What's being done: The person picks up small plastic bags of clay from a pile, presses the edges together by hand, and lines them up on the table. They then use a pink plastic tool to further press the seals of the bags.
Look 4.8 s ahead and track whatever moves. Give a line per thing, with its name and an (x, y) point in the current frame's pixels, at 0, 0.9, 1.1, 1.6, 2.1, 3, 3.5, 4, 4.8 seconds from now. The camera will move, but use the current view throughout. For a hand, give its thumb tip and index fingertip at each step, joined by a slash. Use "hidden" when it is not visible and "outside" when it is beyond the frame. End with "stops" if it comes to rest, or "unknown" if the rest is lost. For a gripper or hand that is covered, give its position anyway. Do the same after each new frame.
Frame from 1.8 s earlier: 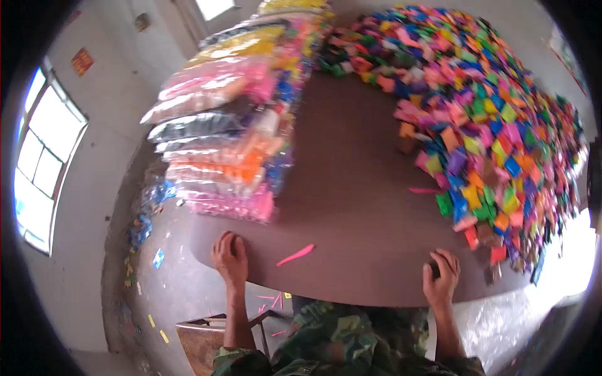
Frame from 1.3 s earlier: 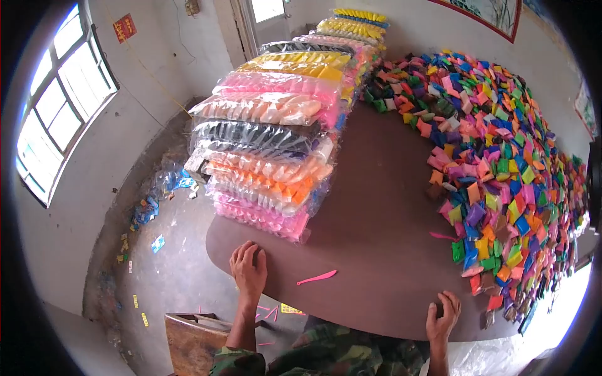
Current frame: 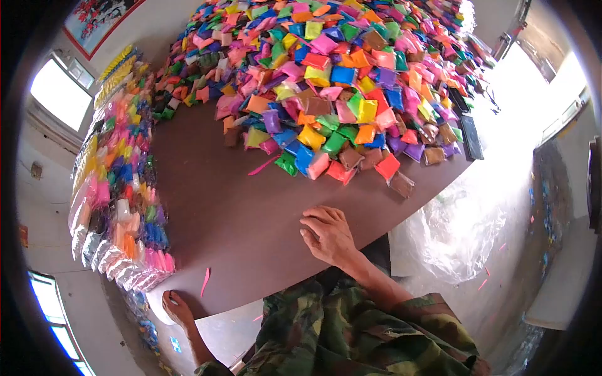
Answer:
small bag of brown clay: (402, 185) (402, 185) (402, 185) (397, 181) (390, 194) (293, 234) (291, 236) (289, 240) (284, 243)
left hand: (172, 293)/(168, 292) (257, 263)/(252, 253) (256, 262)/(250, 253) (256, 261)/(251, 252) (256, 262)/(250, 253) (285, 242)/(280, 237) (286, 245)/(281, 237) (285, 246)/(284, 242) (285, 247)/(283, 243)
right hand: (306, 231)/(305, 222) (354, 226)/(354, 220) (389, 213)/(390, 207) (401, 199)/(403, 186) (397, 203)/(399, 194) (305, 240)/(305, 233) (291, 238)/(293, 232) (291, 242)/(290, 236) (292, 249)/(297, 245)

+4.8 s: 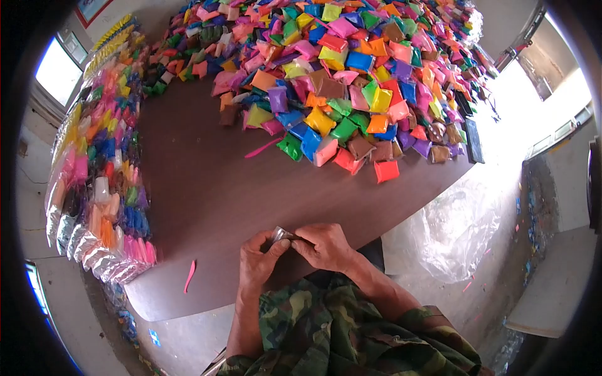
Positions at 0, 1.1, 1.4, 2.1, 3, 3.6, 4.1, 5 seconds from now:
small bag of brown clay: (283, 236) (286, 236) (286, 234) (279, 224) (279, 218) (236, 214) stops
left hand: (287, 240)/(283, 236) (283, 233)/(281, 233) (286, 231)/(280, 226) (278, 232)/(276, 227) (279, 230)/(279, 230) (218, 221)/(209, 215) (211, 222)/(205, 215) (212, 220)/(206, 217)
right hand: (295, 243)/(300, 238) (294, 241)/(304, 241) (295, 239)/(305, 239) (298, 233)/(307, 234) (296, 231)/(299, 225) (445, 184)/(450, 176) (470, 148)/(486, 145) (467, 142)/(481, 142)

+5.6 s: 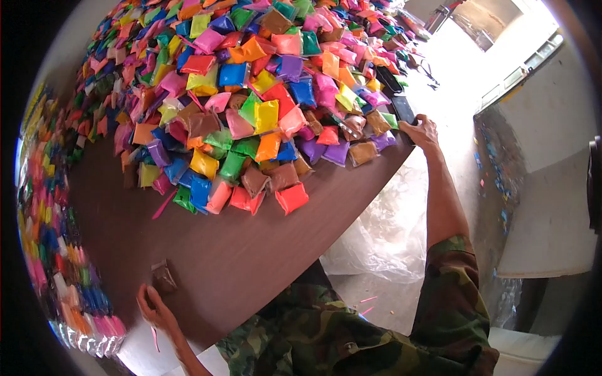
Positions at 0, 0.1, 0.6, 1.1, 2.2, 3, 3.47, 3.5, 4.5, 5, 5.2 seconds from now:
small bag of brown clay: (164, 277) (164, 277) (164, 277) (164, 277) (164, 277) (164, 277) (164, 277) (164, 277) (180, 291) (191, 297) (188, 299)
left hand: (148, 289)/(144, 284) (148, 289)/(144, 285) (148, 290)/(141, 284) (148, 290)/(142, 284) (148, 289)/(143, 284) (149, 289)/(143, 284) (154, 291)/(147, 287) (155, 291)/(148, 287) (181, 302)/(165, 297) (194, 313)/(185, 304) (187, 313)/(182, 307)
right hand: (399, 125)/(419, 118) (400, 125)/(420, 117) (400, 126)/(420, 116) (399, 124)/(418, 117) (400, 123)/(419, 117) (405, 125)/(428, 124) (373, 170)/(371, 169) (361, 181)/(359, 180) (205, 303)/(202, 300) (198, 308)/(193, 298) (190, 311)/(192, 302)

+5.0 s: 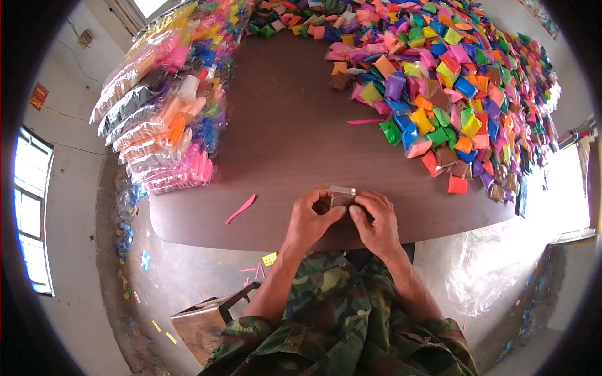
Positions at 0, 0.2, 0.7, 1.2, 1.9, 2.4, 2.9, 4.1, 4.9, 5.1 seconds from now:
small bag of brown clay: (342, 197) (338, 198) (336, 198) (332, 200) (330, 205) (331, 201) (329, 198) (337, 199) stops
left hand: (343, 209)/(336, 198) (337, 205)/(332, 198) (331, 201)/(328, 198) (334, 208)/(330, 202) (334, 208)/(327, 203) (333, 209)/(327, 198) (330, 207)/(326, 202) (340, 216)/(333, 205) (341, 217)/(335, 208) (337, 207)/(333, 208)
right hand: (355, 207)/(359, 196) (346, 204)/(350, 200) (342, 201)/(343, 199) (343, 204)/(344, 204) (339, 215)/(343, 214) (341, 211)/(347, 214) (343, 206)/(347, 211) (346, 202)/(347, 200) (348, 202)/(348, 204) (344, 204)/(347, 207)

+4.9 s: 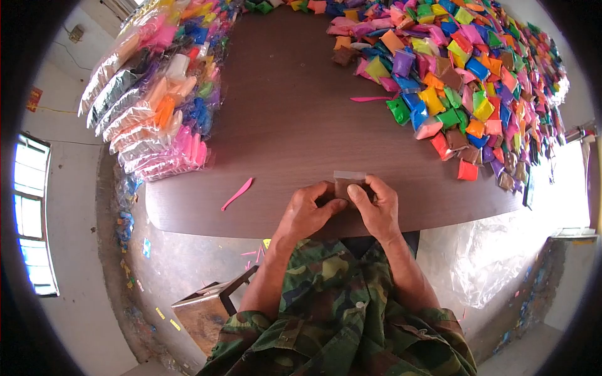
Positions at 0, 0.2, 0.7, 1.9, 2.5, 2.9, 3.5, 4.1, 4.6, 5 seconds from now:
small bag of brown clay: (349, 183) (344, 184) (344, 183) (333, 175) (296, 151) stops
left hand: (345, 203)/(339, 193) (341, 192)/(337, 193) (338, 190)/(335, 188) (336, 189)/(330, 187) (300, 160)/(288, 164) stops
right hand: (353, 187)/(353, 188) (349, 189)/(352, 191) (353, 186)/(353, 187) (361, 185)/(359, 171) (377, 181)/(381, 157) (374, 180)/(380, 156) (371, 182)/(377, 158) (376, 179)/(380, 157) stops

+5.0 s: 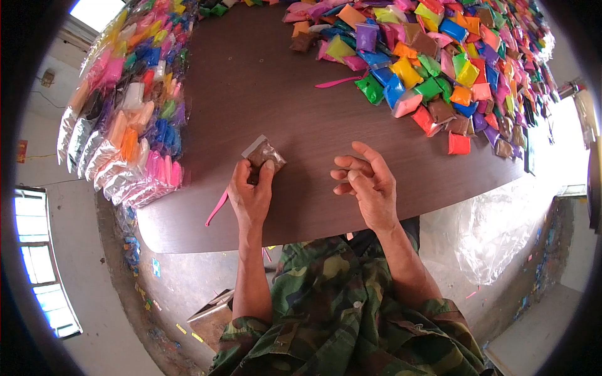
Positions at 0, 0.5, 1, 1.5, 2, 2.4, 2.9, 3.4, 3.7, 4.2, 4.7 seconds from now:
right hand: (354, 170)/(354, 144) (355, 170)/(353, 145) (358, 167)/(349, 151) (356, 168)/(345, 157) (350, 174)/(343, 159) (349, 176)/(340, 164) (354, 177)/(344, 167) (351, 185)/(349, 169) (496, 173)/(504, 165) (529, 153)/(545, 158) (526, 150)/(537, 157)

